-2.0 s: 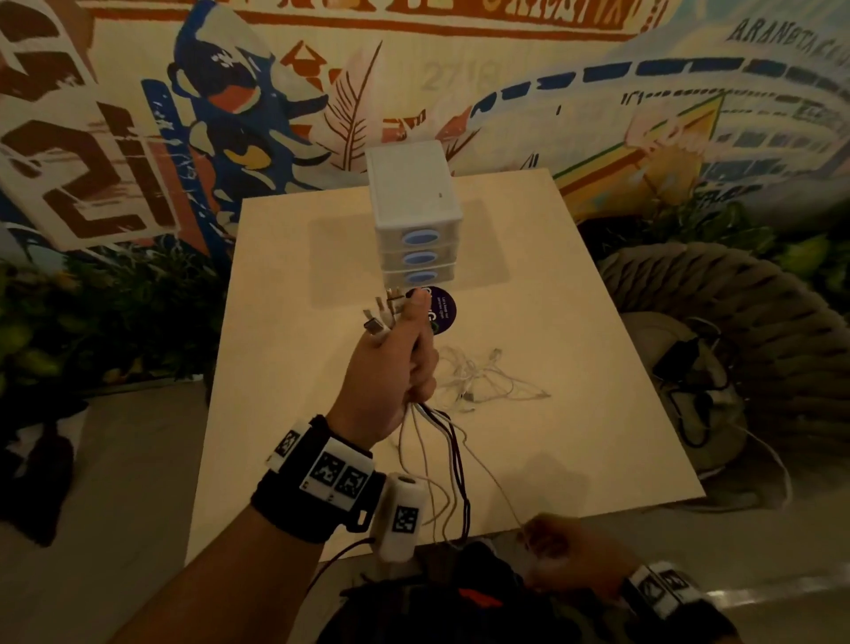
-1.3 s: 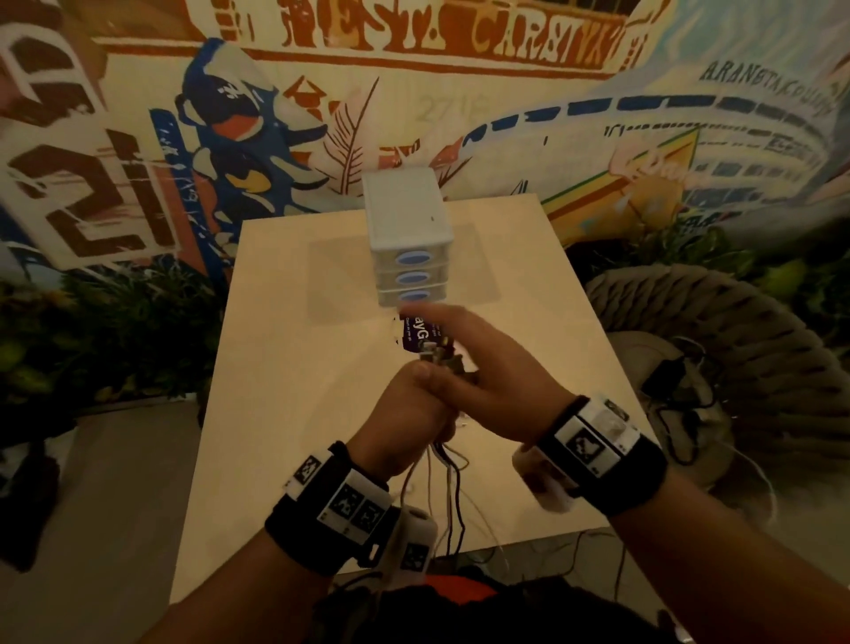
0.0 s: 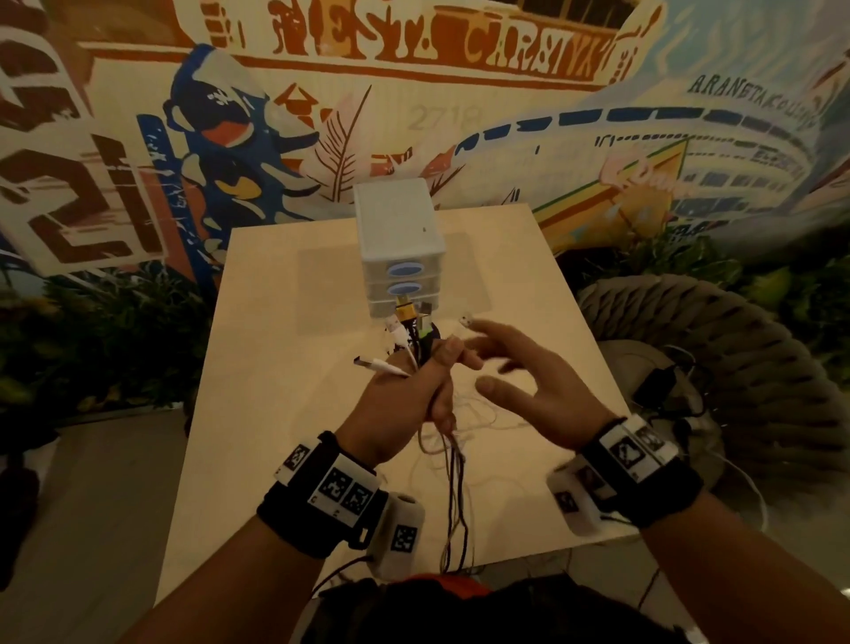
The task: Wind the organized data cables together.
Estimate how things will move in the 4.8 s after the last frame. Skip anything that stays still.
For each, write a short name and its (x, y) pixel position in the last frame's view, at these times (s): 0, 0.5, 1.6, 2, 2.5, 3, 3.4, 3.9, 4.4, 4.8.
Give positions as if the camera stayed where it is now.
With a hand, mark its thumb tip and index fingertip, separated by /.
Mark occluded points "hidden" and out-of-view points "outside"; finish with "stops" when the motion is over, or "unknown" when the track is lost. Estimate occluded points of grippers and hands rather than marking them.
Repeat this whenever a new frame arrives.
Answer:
bundle of black and white data cables: (448, 436) (443, 461) (443, 416) (410, 404) (403, 434) (407, 461) (410, 453) (414, 440) (397, 440) (395, 443)
left hand: (453, 338)/(475, 367) (467, 397)/(465, 411) (427, 322)/(441, 354) (371, 298)/(389, 339) (385, 322)/(390, 362) (400, 349)/(393, 390) (411, 354)/(406, 390) (412, 358)/(403, 388) (392, 364)/(388, 394) (391, 367)/(390, 395)
right hand: (477, 376)/(471, 321) (389, 391)/(407, 364) (409, 368)/(414, 309) (429, 435)/(451, 462) (456, 518)/(493, 550) (488, 547)/(511, 576) (508, 551)/(515, 547) (471, 372)/(495, 387) (483, 380)/(478, 367) (474, 374)/(473, 379)

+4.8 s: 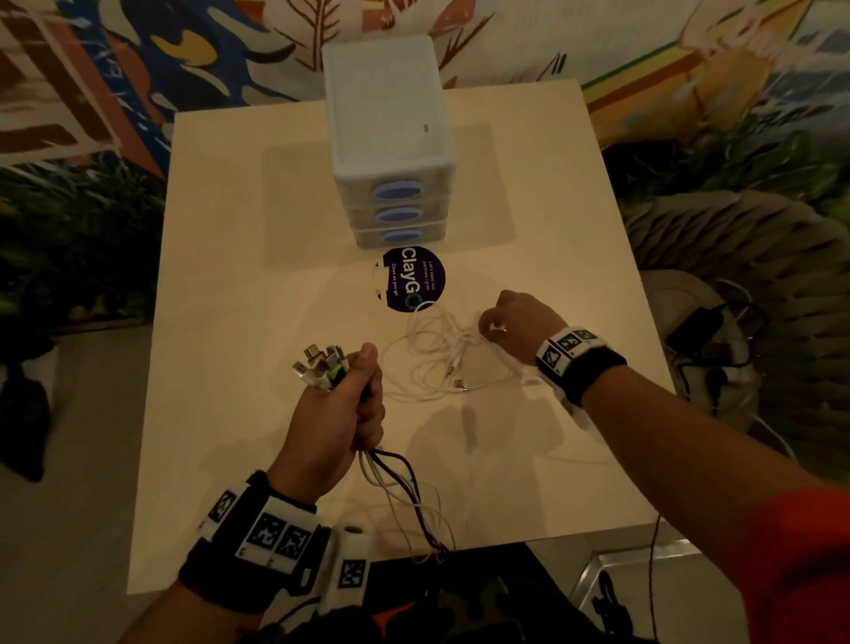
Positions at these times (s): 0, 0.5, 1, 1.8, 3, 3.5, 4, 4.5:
bundle of black and white data cables: (372, 457) (428, 444) (450, 431) (441, 442) (426, 457) (424, 463) (436, 466) (427, 458)
white data cable: (452, 352) (473, 367) (468, 387) (461, 395) (472, 425) (458, 427) (468, 425) (462, 431)
white data cable: (485, 359) hidden hidden hidden (462, 366) (468, 367) (464, 359) (485, 373)
left hand: (369, 349)/(367, 390) (447, 352)/(460, 375) (456, 342)/(463, 369) (444, 357)/(455, 363) (432, 377)/(436, 387) (439, 382)/(436, 392) (479, 387)/(485, 392) (431, 366)/(432, 380)
right hand: (484, 331)/(482, 334) (482, 346)/(472, 345) (476, 354)/(468, 354) (457, 347)/(478, 378) (473, 372)/(485, 359) (484, 344)/(493, 336) (451, 368)/(464, 371) (475, 362)/(469, 357)

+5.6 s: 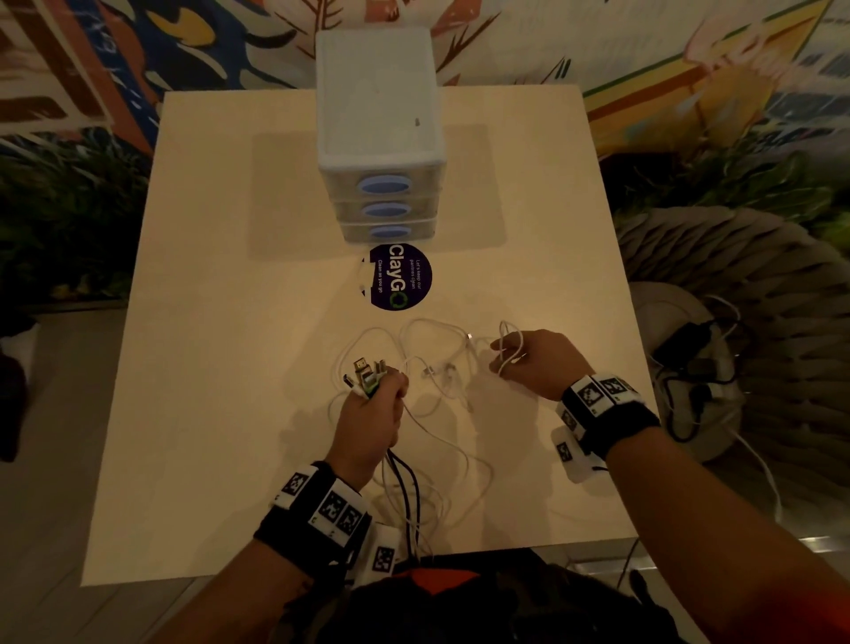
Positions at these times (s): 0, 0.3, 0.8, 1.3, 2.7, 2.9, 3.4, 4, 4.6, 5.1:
bundle of black and white data cables: (394, 458) (396, 464) (410, 479) (396, 487) (319, 532) (306, 538) (327, 531) (376, 614) (377, 587) (384, 500)
white data cable: (448, 444) (447, 454) (447, 447) (487, 438) (383, 523) (385, 536) (405, 542) (409, 609) (483, 577) hidden
white data cable: (503, 348) (513, 341) (538, 349) stops
left hand: (396, 378)/(396, 396) (399, 377)/(400, 401) (410, 385)/(426, 405) (385, 394)/(404, 412) (307, 399)/(326, 435) (303, 402)/(312, 448) (333, 401)/(341, 445) (459, 520)/(440, 560) (394, 437)/(420, 499) (360, 375)/(378, 457)
right hand: (492, 366)/(493, 351) (531, 360)/(527, 359) (438, 460)/(446, 470) (507, 478)/(523, 475) (428, 538)/(418, 558) (436, 569)/(427, 585) (441, 590)/(442, 594) (444, 466)/(417, 460) (410, 489)/(422, 491) (358, 504)/(376, 541)

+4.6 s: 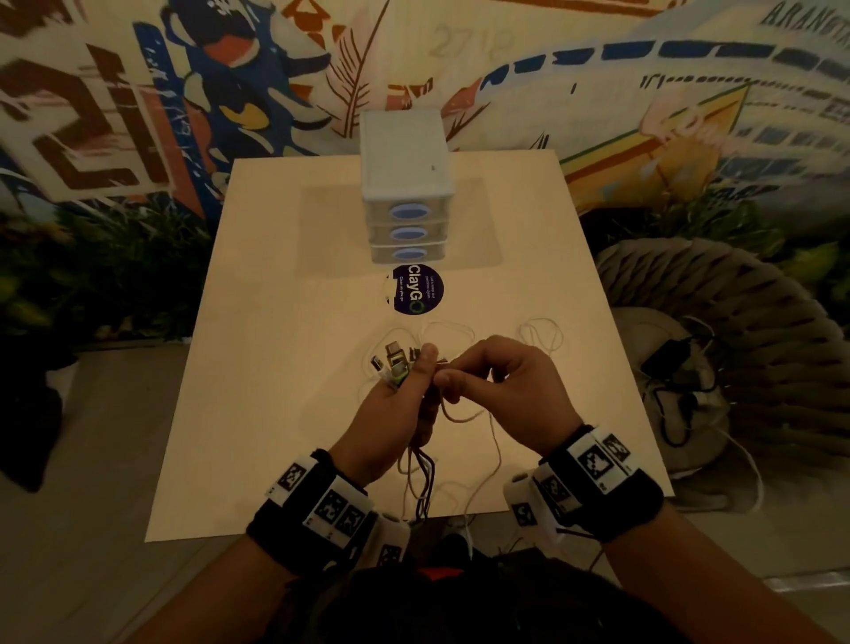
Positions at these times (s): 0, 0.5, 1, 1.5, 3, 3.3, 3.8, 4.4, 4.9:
bundle of black and white data cables: (418, 453) (422, 391) (414, 423) (431, 407) (376, 432) (373, 444) (377, 451) (382, 444) (435, 447)
white data cable: (539, 336) (539, 336) (539, 336) (539, 336) (539, 336) (539, 336) (522, 342) (522, 334) (510, 397)
left hand: (429, 345)/(447, 392) (409, 293)/(421, 345) (419, 343)/(384, 350) (449, 348)/(478, 341) (361, 327)/(330, 368) (355, 330)/(336, 377) (384, 353)/(358, 392) (397, 348)/(376, 390) (458, 351)/(488, 370)
right hand: (441, 378)/(450, 378) (401, 407)/(414, 438) (441, 492)/(482, 507) (404, 428)/(438, 452) (447, 475)/(481, 507) (459, 500)/(471, 493) (519, 331)/(531, 339) (543, 305)/(542, 313) (511, 379)/(506, 377)

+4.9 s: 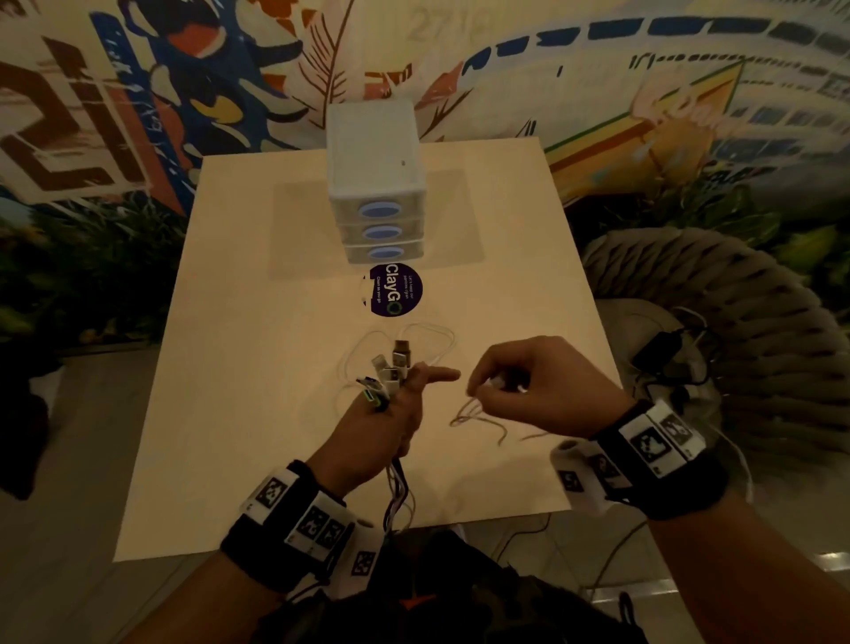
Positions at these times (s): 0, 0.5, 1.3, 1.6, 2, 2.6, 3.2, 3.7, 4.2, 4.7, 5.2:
bundle of black and white data cables: (396, 469) (384, 474) (360, 446) (368, 452) (352, 466) (358, 459) (355, 460) (354, 458) (346, 445) (352, 474) (364, 491)
white data cable: (475, 413) (416, 446) (414, 419) (421, 406) (404, 386) (435, 396) (445, 363) (432, 440) (405, 481) (443, 467) hidden
left hand: (420, 365)/(454, 383) (400, 368)/(403, 406) (339, 340)/(358, 371) (372, 344)/(395, 372) (371, 364)/(386, 381) (399, 375)/(400, 385) (370, 366)/(364, 364) (349, 356)/(356, 354) (321, 339)/(341, 387) (394, 373)/(358, 414) (395, 439)/(385, 435)
right hand: (477, 394)/(471, 392) (415, 401)/(410, 413) (463, 399)/(450, 419) (454, 372)/(446, 389) (457, 368)/(445, 369) (457, 374)/(453, 397) (472, 383)/(471, 411) (494, 467)/(504, 496) (475, 528)/(475, 555) (449, 467)/(451, 453) (332, 375)/(327, 384)

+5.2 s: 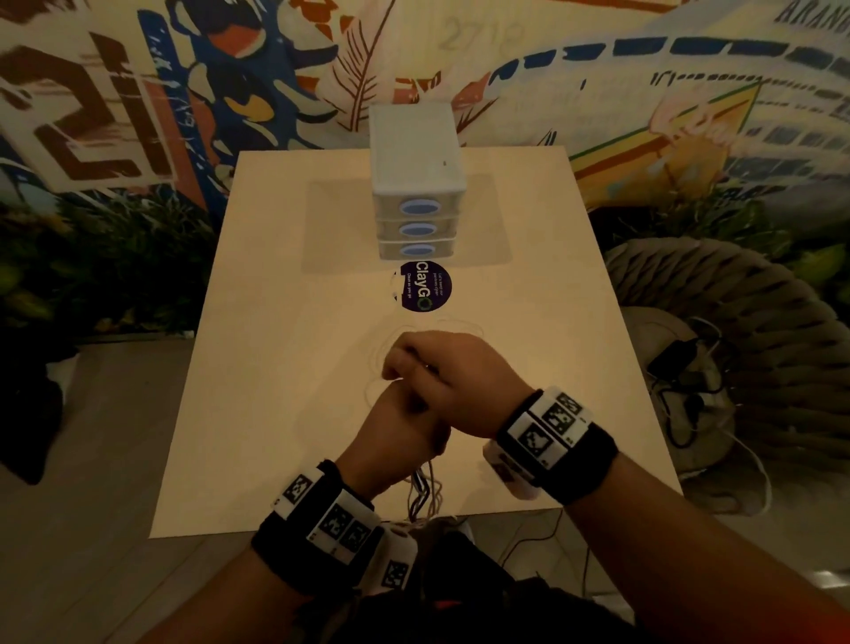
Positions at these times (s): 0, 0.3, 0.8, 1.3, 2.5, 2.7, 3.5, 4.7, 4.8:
bundle of black and white data cables: (420, 467) (424, 463) (436, 424) (411, 430) (353, 460) (364, 453) (406, 405) (368, 418) (362, 406)
white data cable: (432, 327) (432, 327) (432, 327) (432, 327) (407, 353) (418, 343) (465, 349) (513, 344) (512, 356)
right hand: (395, 354)/(385, 364) (386, 372)/(380, 375) (403, 386)/(388, 363) (440, 446)/(460, 475) (482, 336)/(477, 337) (495, 315)/(492, 312) (469, 369)/(468, 382) (563, 370)/(564, 391) (566, 395)/(568, 417)

